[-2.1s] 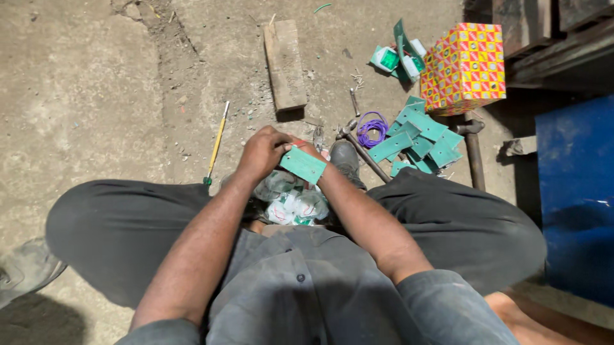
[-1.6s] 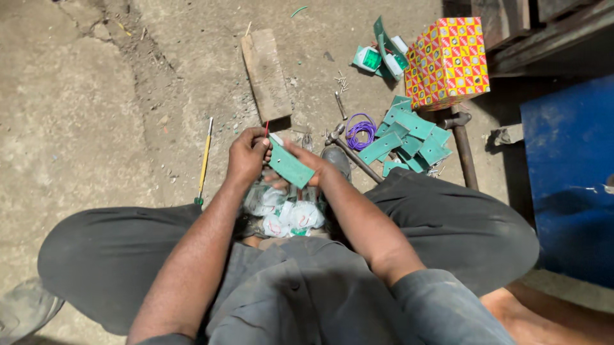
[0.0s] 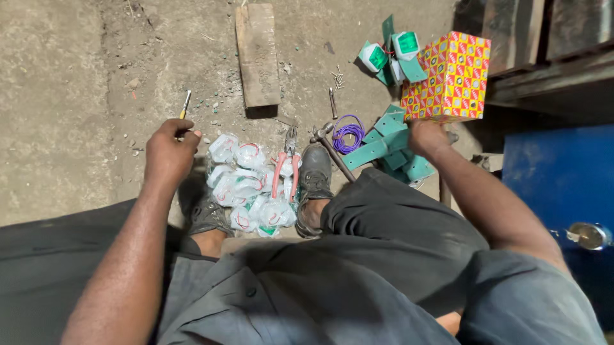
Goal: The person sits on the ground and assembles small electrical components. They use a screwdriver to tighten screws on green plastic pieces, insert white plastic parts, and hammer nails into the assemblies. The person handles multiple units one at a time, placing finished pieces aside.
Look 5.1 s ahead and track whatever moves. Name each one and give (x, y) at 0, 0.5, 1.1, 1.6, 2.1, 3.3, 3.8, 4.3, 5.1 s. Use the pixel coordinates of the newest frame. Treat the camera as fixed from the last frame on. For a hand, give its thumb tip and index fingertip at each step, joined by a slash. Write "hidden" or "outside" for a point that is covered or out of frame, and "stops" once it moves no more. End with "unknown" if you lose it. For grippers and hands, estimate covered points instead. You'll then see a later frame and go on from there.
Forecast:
green plastic plate with holes: hidden (360, 135) (336, 115) (323, 163) (271, 211) stops
white lamp with green lens: hidden hidden hidden hidden (236, 166) (246, 168) (241, 157) (396, 95) (417, 132)
clear plastic wrapper: hidden hidden hidden hidden (234, 161) (240, 127) outside hidden hidden
left hand: (196, 136)/(187, 129) outside (224, 234)/(220, 213) (260, 215)/(275, 194) (231, 167)/(237, 150) (241, 141)/(239, 140) outside outside outside
right hand: (416, 136)/(420, 132) (392, 127)/(394, 119) (382, 91)/(366, 81) (324, 141)/(323, 135) (268, 164)/(267, 152) (270, 149)/(248, 142) (238, 150)/(235, 145) (367, 113)/(383, 96) (376, 127)/(386, 107)

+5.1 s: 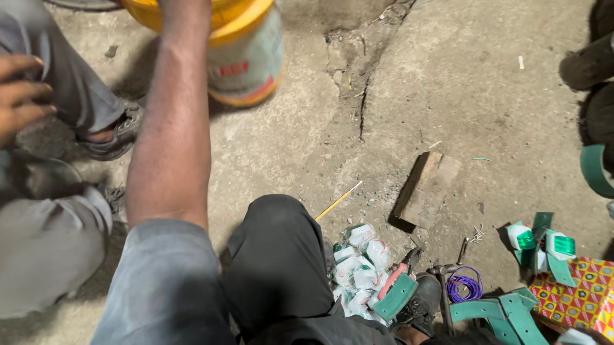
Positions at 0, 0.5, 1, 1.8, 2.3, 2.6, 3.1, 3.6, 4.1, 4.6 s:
white lamp with green lens: (579, 338) outside (495, 293) (391, 253) (387, 252) (381, 250) (382, 262) (390, 277) (393, 287) (392, 286)
yellow and grey bucket: (230, 43) (245, 62) (273, 98) stops
right hand: (530, 300)/(547, 289) (567, 343)/(557, 328) (521, 293)/(495, 273) (397, 259)/(397, 244) (387, 268)/(388, 255) (387, 263)/(387, 257) (402, 264)/(403, 261) (407, 268)/(404, 259) (409, 265)/(410, 257) (419, 258)/(409, 256)

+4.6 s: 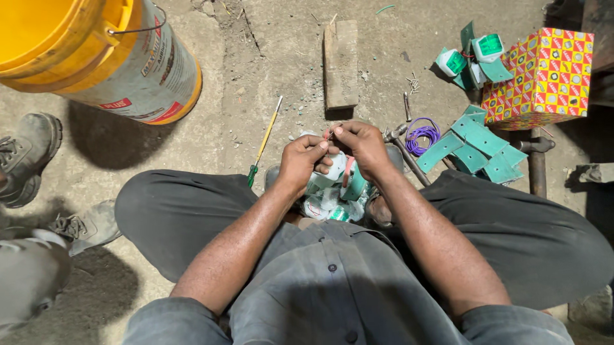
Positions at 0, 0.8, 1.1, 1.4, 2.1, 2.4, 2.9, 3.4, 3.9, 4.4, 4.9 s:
green plastic plate with holes: (356, 182) (362, 174) (337, 159) (319, 167) (317, 179) (314, 177) (327, 177) (333, 164) (328, 169) (325, 165) (323, 168)
white lamp with green lens: (331, 169) hidden hidden hidden hidden hidden (314, 186) (333, 177) (324, 170) (317, 156) (315, 135)
left hand: (327, 145)/(330, 147) (323, 157)/(320, 159) (332, 155)/(327, 155) (318, 152)/(316, 151) (325, 158)/(322, 155) (317, 155)/(309, 142) (324, 164)/(320, 152) (328, 159)/(323, 147) (324, 149)/(331, 146) (294, 131)/(328, 127) (298, 131)/(313, 121)
right hand: (336, 130)/(330, 134) (369, 171)/(375, 163) (353, 157)/(353, 152) (334, 160)/(335, 155) (330, 166)/(331, 146) (330, 169)/(325, 148) (333, 155)/(334, 160) (346, 139)/(350, 143) (341, 129)/(340, 135) (340, 134)/(339, 144) (337, 140)/(339, 150)

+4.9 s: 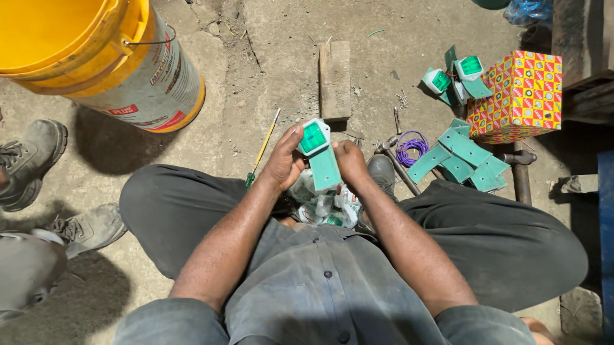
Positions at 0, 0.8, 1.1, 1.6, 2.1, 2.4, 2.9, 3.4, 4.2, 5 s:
green plastic plate with holes: (321, 158) (319, 159) (317, 156) (314, 154) (315, 157) (316, 156) (317, 155) (318, 154) (317, 149) (330, 134)
white lamp with green lens: (313, 137) (321, 138) (323, 146) (320, 142) (320, 143) (321, 143) (323, 144) (322, 140) (321, 136) (333, 124)
left hand: (298, 129)/(311, 123) (295, 126)/(313, 119) (314, 137)/(319, 125) (318, 144)/(321, 125) (323, 149)/(322, 128) (322, 149)/(321, 129) (325, 149)/(323, 127) (323, 144)/(323, 128) (321, 138)/(321, 127) (338, 127)/(331, 114)
right hand: (333, 143)/(335, 153) (308, 156)/(329, 118) (321, 169)/(321, 126) (313, 170)/(325, 119) (317, 169)/(325, 120) (314, 167)/(329, 121) (314, 166)/(333, 122) (317, 166)/(332, 119) (328, 162)/(336, 117) (394, 132)/(392, 128)

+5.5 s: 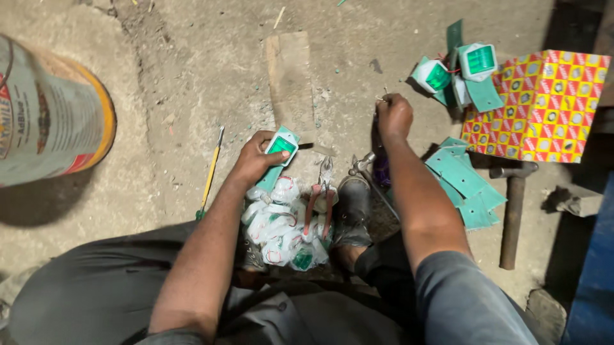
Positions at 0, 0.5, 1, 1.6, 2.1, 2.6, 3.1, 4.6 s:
green plastic plate with holes: (275, 159) (269, 162) (262, 166) stops
white lamp with green lens: (282, 149) (275, 150) (269, 154) (268, 154) (269, 156) (268, 154) stops
small ball-peen hammer: (377, 189) (377, 189) hidden hidden hidden (371, 193) (363, 186) (317, 154)
small metal nail: hidden (383, 106) (288, 141) (278, 141) (278, 143) hidden hidden hidden
left hand: (285, 155)/(279, 138) (279, 158)/(276, 140) (272, 160)/(271, 144) stops
right hand: (379, 102)/(385, 99) (387, 107)/(389, 105) (297, 137)/(294, 131) (280, 144)/(280, 140) (283, 143)/(283, 135) (366, 184)/(370, 178) (355, 174)/(360, 163) (319, 156)/(323, 141)

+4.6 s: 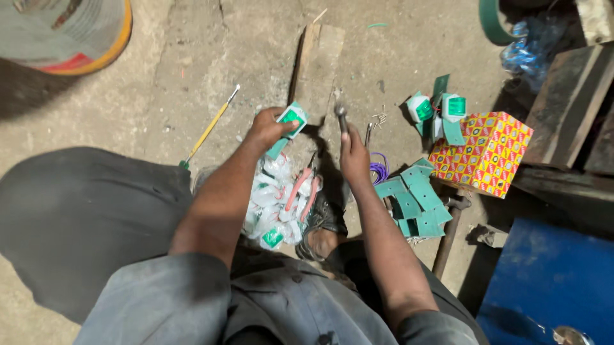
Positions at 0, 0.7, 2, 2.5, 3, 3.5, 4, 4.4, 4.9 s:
green plastic plate with holes: (286, 131) (311, 118) (313, 107) (315, 107) (309, 103) (308, 102) (310, 105) (308, 103) (301, 103)
white lamp with green lens: (292, 120) (299, 109) (299, 113) (300, 114) (299, 112) (297, 112) (297, 112) (294, 112) (290, 111)
small ball-peen hammer: (345, 134) (367, 167) (367, 167) (367, 167) (367, 167) (363, 166) (360, 164) (365, 153) (337, 121)
small metal nail: hidden hidden hidden (397, 107) (316, 103) (314, 104) hidden hidden hidden
left hand: (297, 126)/(293, 117) (303, 113)/(299, 105) (304, 122)/(291, 102) (306, 122)/(294, 102) (307, 119)/(291, 103) (305, 119)/(292, 103) (307, 119)/(290, 103) (303, 119)/(289, 103) (300, 117)/(285, 104)
right hand: (343, 138)/(347, 127) (326, 127)/(329, 117) (397, 113)/(398, 117) (389, 111)/(394, 115) (321, 106)/(323, 102) (316, 107)/(316, 101) (346, 137)/(351, 133) (357, 144)/(364, 140) (335, 123)/(339, 112)

